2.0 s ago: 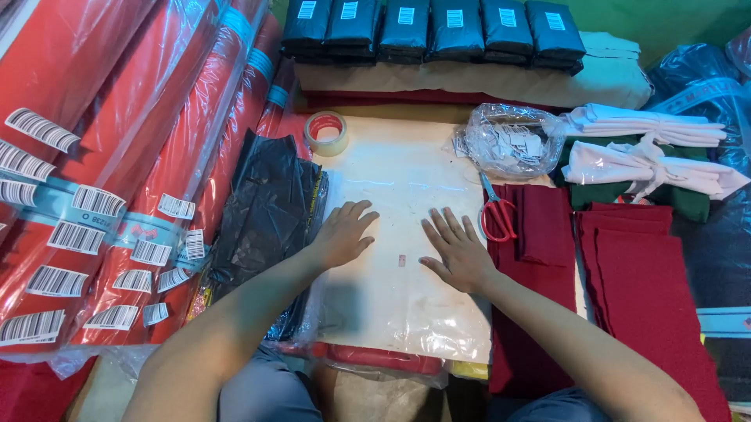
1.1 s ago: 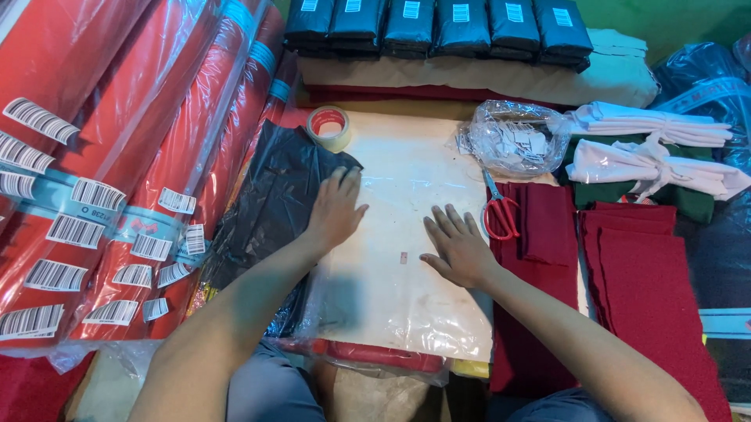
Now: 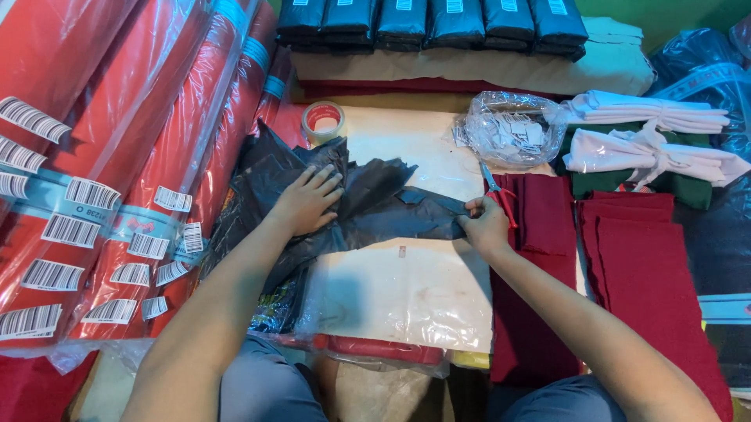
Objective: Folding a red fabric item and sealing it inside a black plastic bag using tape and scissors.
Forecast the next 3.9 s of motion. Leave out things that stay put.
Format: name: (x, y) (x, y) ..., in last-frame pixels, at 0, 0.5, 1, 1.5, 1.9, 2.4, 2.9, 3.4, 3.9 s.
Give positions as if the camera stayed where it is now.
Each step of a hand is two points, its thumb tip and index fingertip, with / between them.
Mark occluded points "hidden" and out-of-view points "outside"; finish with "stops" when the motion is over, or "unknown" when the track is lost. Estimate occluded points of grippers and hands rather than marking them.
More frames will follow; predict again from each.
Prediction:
pointed black plastic piece: (427, 215) (474, 173) (463, 162) (430, 178) (469, 212) (446, 176) stops
stack of black plastic sheets: (303, 202) (284, 200) (284, 200) (280, 205) (286, 206) (290, 203) (290, 203) (290, 203) (287, 194)
black plastic strip: hidden (401, 204) (416, 228) (386, 223) (415, 183) (401, 189) (325, 133) (276, 130) (287, 152)
left hand: (339, 218)/(343, 192) (371, 220)/(384, 193) (391, 261)/(410, 248) (326, 192)/(327, 176) (317, 175)/(316, 169) (399, 243)/(426, 211) (311, 151)/(306, 130) (304, 147)/(309, 128) (364, 193)/(362, 195)
right hand: (463, 216)/(467, 207) (532, 188)/(547, 162) (509, 184)/(543, 157) (444, 230)/(447, 221) (491, 198)/(489, 197) (431, 219)/(434, 216) (423, 232)/(431, 219) (413, 247)/(415, 231) (420, 242)/(418, 228)

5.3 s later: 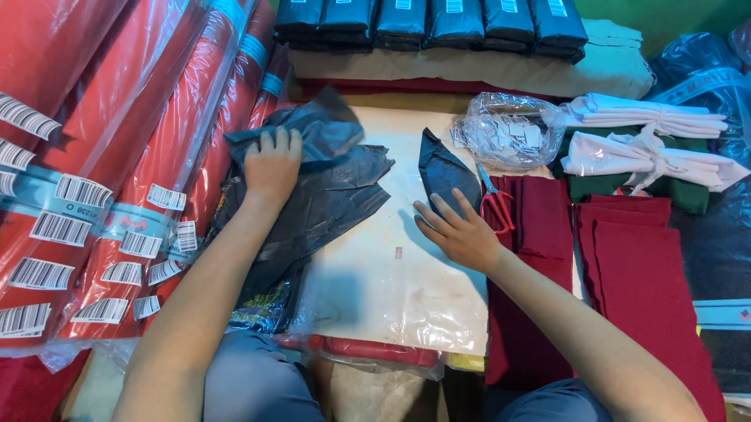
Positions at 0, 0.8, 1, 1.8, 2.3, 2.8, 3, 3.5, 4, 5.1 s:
pointed black plastic piece: (447, 178) (447, 178) (447, 178) (447, 178) (447, 178) (447, 178) (447, 178) (447, 178) (447, 178) (451, 195)
rectangular black plastic sheet: hidden hidden hidden hidden (347, 213) (360, 213) (355, 221) (421, 215) (477, 174) (384, 207)
stack of black plastic sheets: (299, 199) (272, 189) stops
black plastic offcut: (334, 188) (384, 192) (415, 185) (368, 161) (273, 163) (274, 175) (274, 175) (274, 175) (274, 175) hidden
left hand: (293, 139)/(296, 134) (402, 234)/(414, 222) (390, 234)/(409, 215) (349, 173)/(340, 149) (332, 159)/(339, 146) (354, 187)/(363, 168) (358, 178)/(357, 178) (376, 206)/(375, 169) (377, 244)/(384, 211) (388, 256)/(393, 219)
right hand: (434, 234)/(418, 222) (431, 220)/(421, 200) (464, 180)/(461, 182) (421, 207)/(418, 202) (426, 214)/(428, 205) (412, 222)/(421, 190) (405, 225)/(416, 190) (478, 189)/(474, 183) (557, 183)/(560, 175) (444, 230)/(455, 220)

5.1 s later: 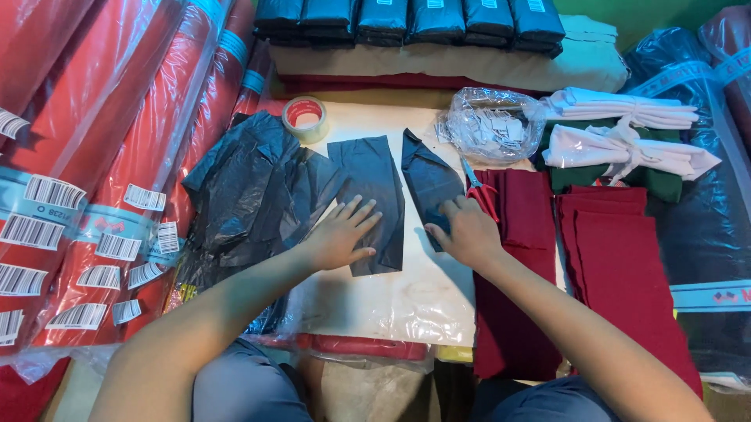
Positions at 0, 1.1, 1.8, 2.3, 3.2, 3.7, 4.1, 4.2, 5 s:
folded red fabric: (529, 210) (524, 202) (462, 192) (396, 214) (406, 233) (399, 207) (400, 218) (401, 213) (392, 211)
pointed black plastic piece: (431, 183) (373, 205) (379, 192) (388, 149) (391, 245) (393, 160) (393, 173) stops
rectangular black plastic sheet: (370, 202) (351, 161) stops
left hand: (376, 252)/(380, 216) (350, 192)/(346, 183) (355, 173)/(361, 172) (394, 198)/(389, 180) (400, 203)/(405, 204) (385, 203)/(385, 179) (381, 217)/(377, 193) (381, 216)/(375, 188) (388, 211)/(388, 187)
right hand: (430, 225)/(441, 215) (525, 193)/(546, 190) (461, 183)/(461, 171) (396, 203)/(405, 199) (408, 216)/(406, 208) (410, 199)/(413, 194) (415, 209)/(418, 204) (414, 208)/(417, 200) (408, 223)/(400, 198)

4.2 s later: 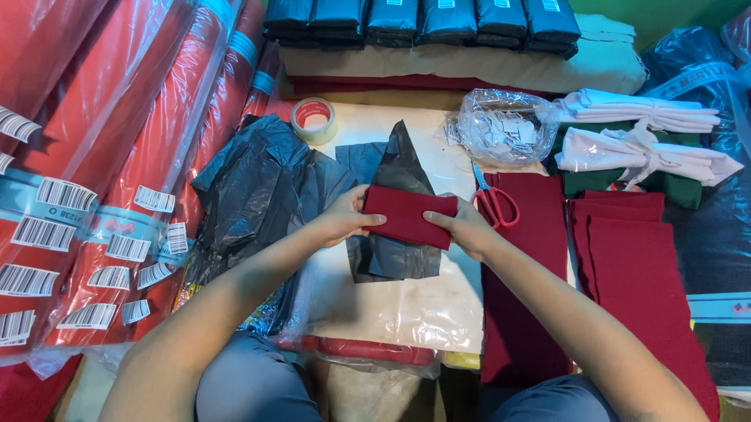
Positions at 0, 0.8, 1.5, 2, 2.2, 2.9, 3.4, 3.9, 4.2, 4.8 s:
folded red fabric: (408, 216) (400, 214) (412, 221) (411, 207) (411, 205) (420, 237) stops
pointed black plastic piece: (401, 171) (405, 175) (408, 169) (403, 159) (410, 157) (419, 184) (413, 188) (412, 183) (411, 184) (425, 204)
rectangular black plastic sheet: (358, 168) (358, 168) (358, 168) (358, 168) (358, 168) (371, 264) stops
left hand: (389, 219)/(382, 190) (396, 213)/(396, 189) (392, 225)/(394, 180) (392, 228)/(394, 167) (391, 211)/(393, 162) (408, 226)/(401, 194) (405, 200)/(414, 171) (409, 179)/(406, 161) (412, 182)/(412, 175) (411, 229)/(414, 220)
right hand: (422, 211)/(425, 203) (416, 226)/(407, 201) (419, 222)/(422, 205) (415, 212)/(420, 192) (416, 209)/(421, 189) (431, 224)/(433, 209) (418, 198)/(418, 174) (422, 210)/(411, 198) (414, 207)/(418, 187) (424, 208)/(438, 198)

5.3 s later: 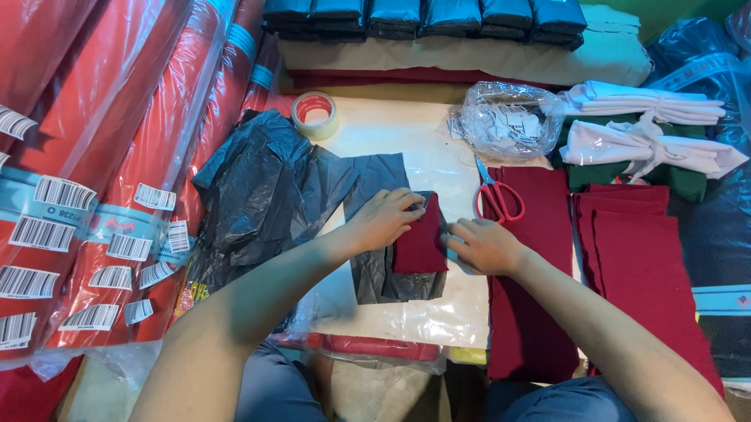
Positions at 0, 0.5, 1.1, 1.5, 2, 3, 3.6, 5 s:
folded red fabric: (420, 237) (417, 237) (419, 235) (421, 228) (418, 203) (421, 193) hidden hidden
pointed black plastic piece: (420, 202) (420, 201) (413, 202) (412, 199) (402, 187) (429, 186) (398, 194) (394, 197)
rectangular black plastic sheet: (372, 265) (372, 265) (379, 265) (385, 266) (389, 250) (400, 261) (395, 259) (402, 257)
left hand: (414, 223)/(424, 209) (411, 230)/(422, 218) (383, 241)/(418, 226) (401, 240)/(413, 221) (394, 214)/(405, 195) (418, 233)/(414, 195) (382, 221)/(368, 230) (401, 245)/(410, 219)
right hand: (454, 251)/(448, 240) (437, 278)/(435, 269) (436, 261)/(433, 257) (441, 243)/(439, 241) (443, 243)/(439, 239) (426, 216)/(436, 209) (399, 226)/(392, 214) (422, 244)/(427, 226)

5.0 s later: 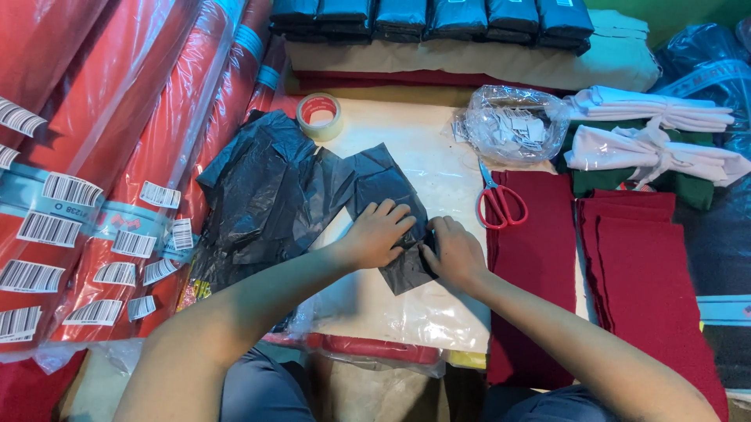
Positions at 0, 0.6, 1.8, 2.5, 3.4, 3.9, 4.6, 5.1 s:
pointed black plastic piece: (397, 199) (389, 193) (411, 209) (411, 203) (415, 203) (411, 200) stops
rectangular black plastic sheet: (402, 260) (404, 256) (410, 237) (406, 230) (411, 232) (405, 233) stops
left hand: (402, 248)/(412, 222) (401, 222)/(406, 215) (384, 214)/(377, 211) (385, 200)/(386, 191) (395, 199)/(383, 185) (389, 193)/(394, 186) (380, 202)/(368, 203) (373, 190)/(366, 185)
right hand: (423, 247)/(429, 229) (414, 223)/(417, 211) (448, 222)/(451, 215) (427, 211)/(436, 212) (438, 200)/(451, 183) (420, 197)/(434, 186) (437, 202)/(449, 201) (439, 203)/(442, 204)

